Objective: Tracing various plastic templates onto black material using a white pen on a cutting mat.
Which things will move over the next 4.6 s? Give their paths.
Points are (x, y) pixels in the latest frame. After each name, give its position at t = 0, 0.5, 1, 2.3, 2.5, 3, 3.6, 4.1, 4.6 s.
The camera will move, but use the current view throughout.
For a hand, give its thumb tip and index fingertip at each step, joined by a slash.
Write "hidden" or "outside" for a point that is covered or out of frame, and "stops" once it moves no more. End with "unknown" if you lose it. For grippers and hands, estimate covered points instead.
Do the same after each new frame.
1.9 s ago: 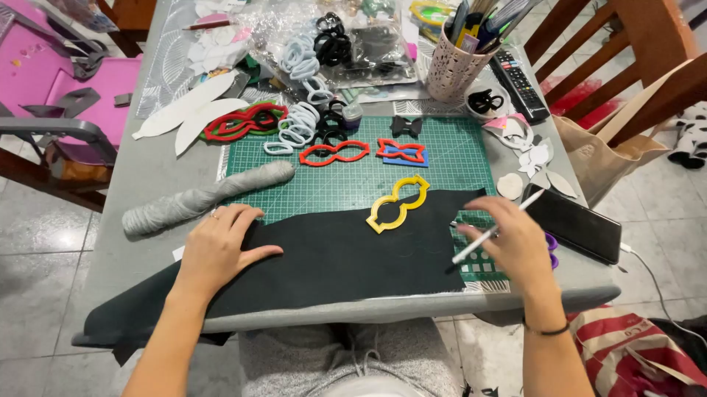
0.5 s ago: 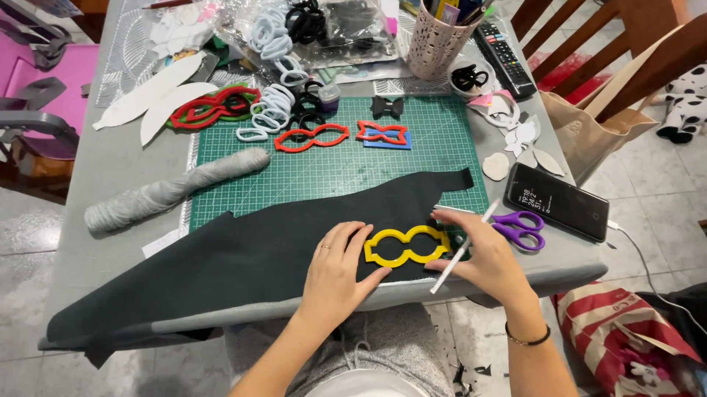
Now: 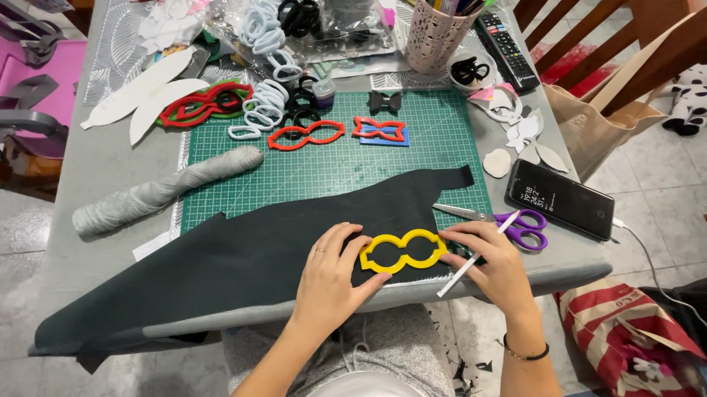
yellow bow template: (403, 251) (403, 253) (404, 253) (406, 254) (405, 254) (396, 252) (389, 252) stops
white pencil: (478, 254) (479, 255) (479, 255) (480, 255) (515, 263) (437, 241) (427, 248) (426, 239) (428, 237)
right hand: (444, 259)/(443, 232) (445, 259)/(444, 234) (445, 259)/(444, 234) (446, 256)/(446, 239) (512, 262)/(470, 228) (396, 244)/(414, 242) (382, 248)/(401, 248) (384, 245)/(401, 246) (386, 241)/(403, 242)

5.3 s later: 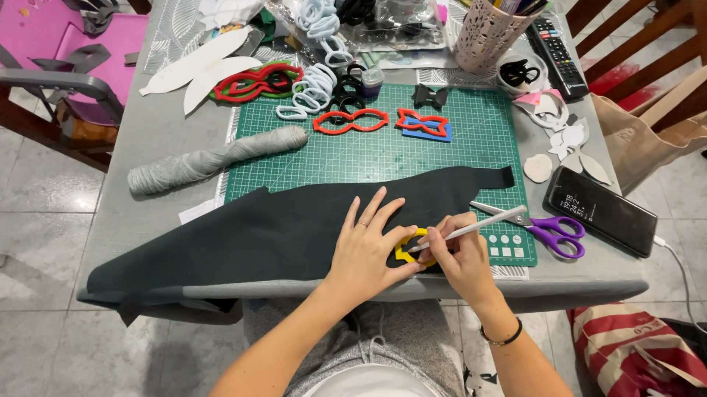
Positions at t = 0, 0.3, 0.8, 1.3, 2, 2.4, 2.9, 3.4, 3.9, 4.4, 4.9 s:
yellow bow template: (422, 245) (428, 244) (435, 247) (429, 247) (438, 248) (439, 247) (439, 248) (440, 246) (439, 247) (439, 247) (429, 252)
white pencil: (467, 228) (467, 219) (474, 210) (461, 219) (479, 208) (485, 210) (483, 216) (496, 223) (489, 233) (487, 231) (462, 227)
right hand: (429, 229)/(442, 234) (432, 229)/(446, 235) (442, 221)/(454, 225) (424, 231)/(436, 231) (451, 214)/(459, 223) (455, 214)/(464, 223) (449, 219)/(461, 226) (461, 218)/(471, 228) (446, 227)/(462, 236) (441, 227)/(458, 235) (420, 231)/(437, 234)

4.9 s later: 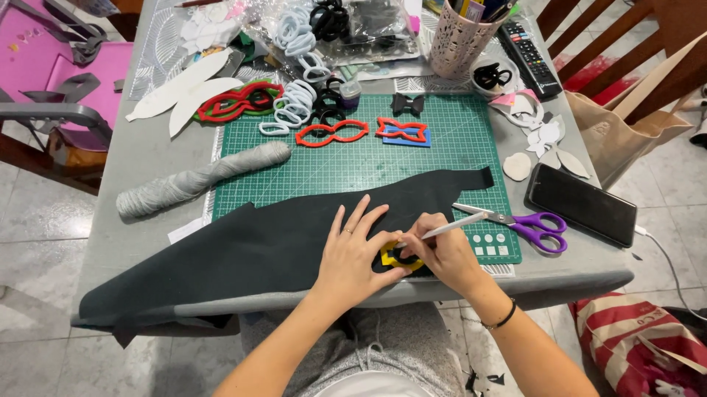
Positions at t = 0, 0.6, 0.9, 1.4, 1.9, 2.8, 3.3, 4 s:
white pencil: (443, 229) (462, 235) (442, 230) (480, 233) (484, 253) (528, 239) (515, 243) (499, 232)
left hand: (405, 272)/(398, 235) (410, 272)/(399, 235) (404, 272)/(399, 235) (410, 271)/(400, 235) (411, 270)/(403, 235) (443, 268)/(436, 231) stops
right hand: (403, 236)/(419, 237) (419, 232)/(436, 239) (401, 238)/(419, 239) (425, 229)/(437, 238) (447, 258)/(449, 236) (480, 233)/(496, 236) (473, 235)/(489, 240) (465, 237)/(478, 239)

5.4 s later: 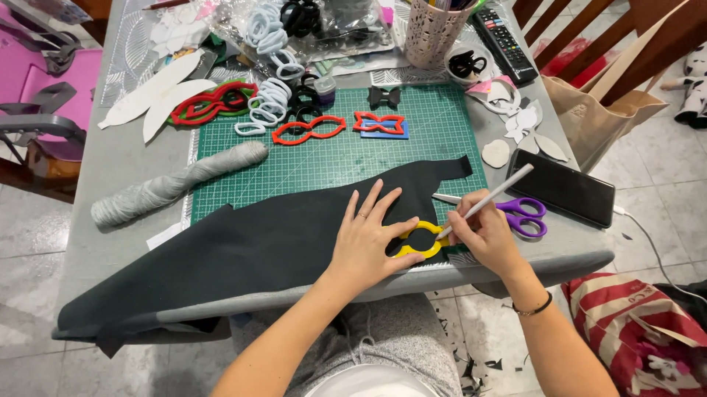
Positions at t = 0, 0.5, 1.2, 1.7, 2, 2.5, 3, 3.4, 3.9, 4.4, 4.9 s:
white pencil: (484, 202) (458, 206) (455, 200) (455, 205) (502, 224) (487, 237) (466, 223) (484, 233) (464, 218) (466, 220) (506, 224)
right hand: (449, 214)/(461, 215) (431, 226)/(441, 223) (432, 222)/(442, 218) (420, 224)/(430, 222) (453, 220)/(470, 224) (441, 227)/(460, 233) (419, 224)/(437, 228) (439, 222)/(455, 232) (421, 224)/(437, 227) (423, 223)/(437, 226) (464, 211)/(480, 216)

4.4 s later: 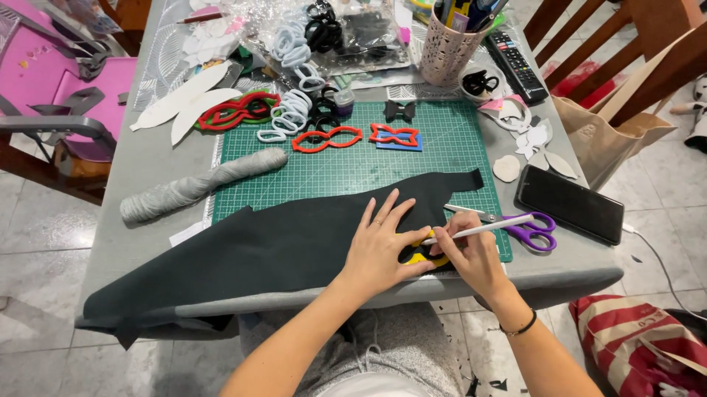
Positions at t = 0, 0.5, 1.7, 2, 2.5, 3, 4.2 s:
yellow bow template: (413, 250) (415, 249) (330, 216) stops
white pencil: (477, 229) (518, 234) (475, 219) (467, 220) (475, 195) (402, 180) (405, 157)
purple pencil sharpener with clear lid: (344, 103) (344, 103) (344, 103) (345, 101) (376, 112) (374, 177) (363, 177)
left hand: (434, 264)/(430, 229) (433, 267)/(427, 229) (344, 105)/(323, 79) (349, 117)/(332, 84) (392, 122)/(385, 111) (394, 194)/(389, 173) (374, 191)/(373, 179)
right hand: (435, 231)/(449, 234) (476, 220)/(492, 226) (454, 232)/(449, 219) (462, 223)/(455, 215) (466, 197)/(458, 189) (382, 182)/(384, 166) (421, 147)/(410, 153)

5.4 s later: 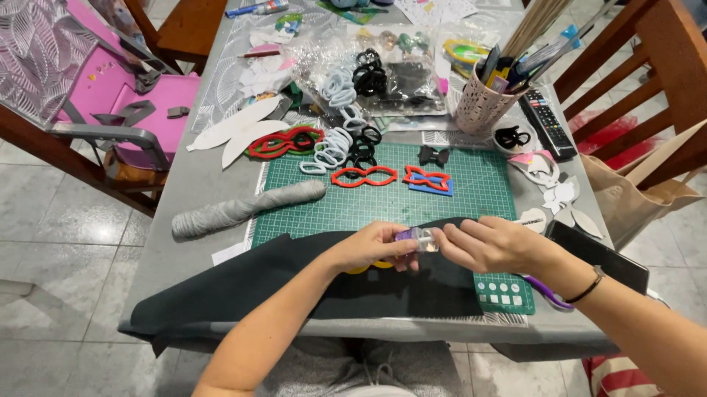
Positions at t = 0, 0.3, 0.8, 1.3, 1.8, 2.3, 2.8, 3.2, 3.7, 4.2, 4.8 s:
yellow bow template: (370, 266) (370, 266) (370, 266) (370, 266) (370, 266) (370, 266) (370, 266) (365, 252) (475, 167) (486, 166) (486, 166)
white pencil: (486, 230) (453, 239) (452, 261) (461, 253) (493, 238) (506, 197) (491, 189) (491, 189) hidden hidden hidden
black material sheet: (337, 286) (337, 286) (337, 286) (337, 286) (337, 286) (337, 286) (337, 286) (337, 286) (332, 278) (337, 271) (348, 257)
purple pencil sharpener with clear lid: (416, 239) (419, 239) (422, 234) (398, 213) (408, 129) stops
red notched bow-tail template: (426, 179) (426, 179) (426, 179) (426, 179) (426, 179) (426, 179) (426, 179) (426, 179) (426, 179) (426, 179) (461, 163)
left hand: (419, 247)/(418, 253) (423, 242)/(424, 225) (411, 228)/(423, 220) (408, 227)/(413, 189) (427, 137)/(408, 121) (411, 140)/(404, 111) (344, 276)/(339, 232) (319, 288)/(312, 257) (324, 286)/(315, 246) (333, 253)/(319, 230) (342, 220)/(334, 219)
right hand: (443, 236)/(446, 236) (444, 241)/(452, 238) (442, 245)/(445, 270) (449, 230)/(449, 262) (480, 237)/(464, 228) (489, 203)/(484, 192) (456, 203)/(453, 189) (385, 270)/(375, 230) (479, 186)/(498, 166) (453, 185)/(452, 167) (473, 185)/(483, 163)

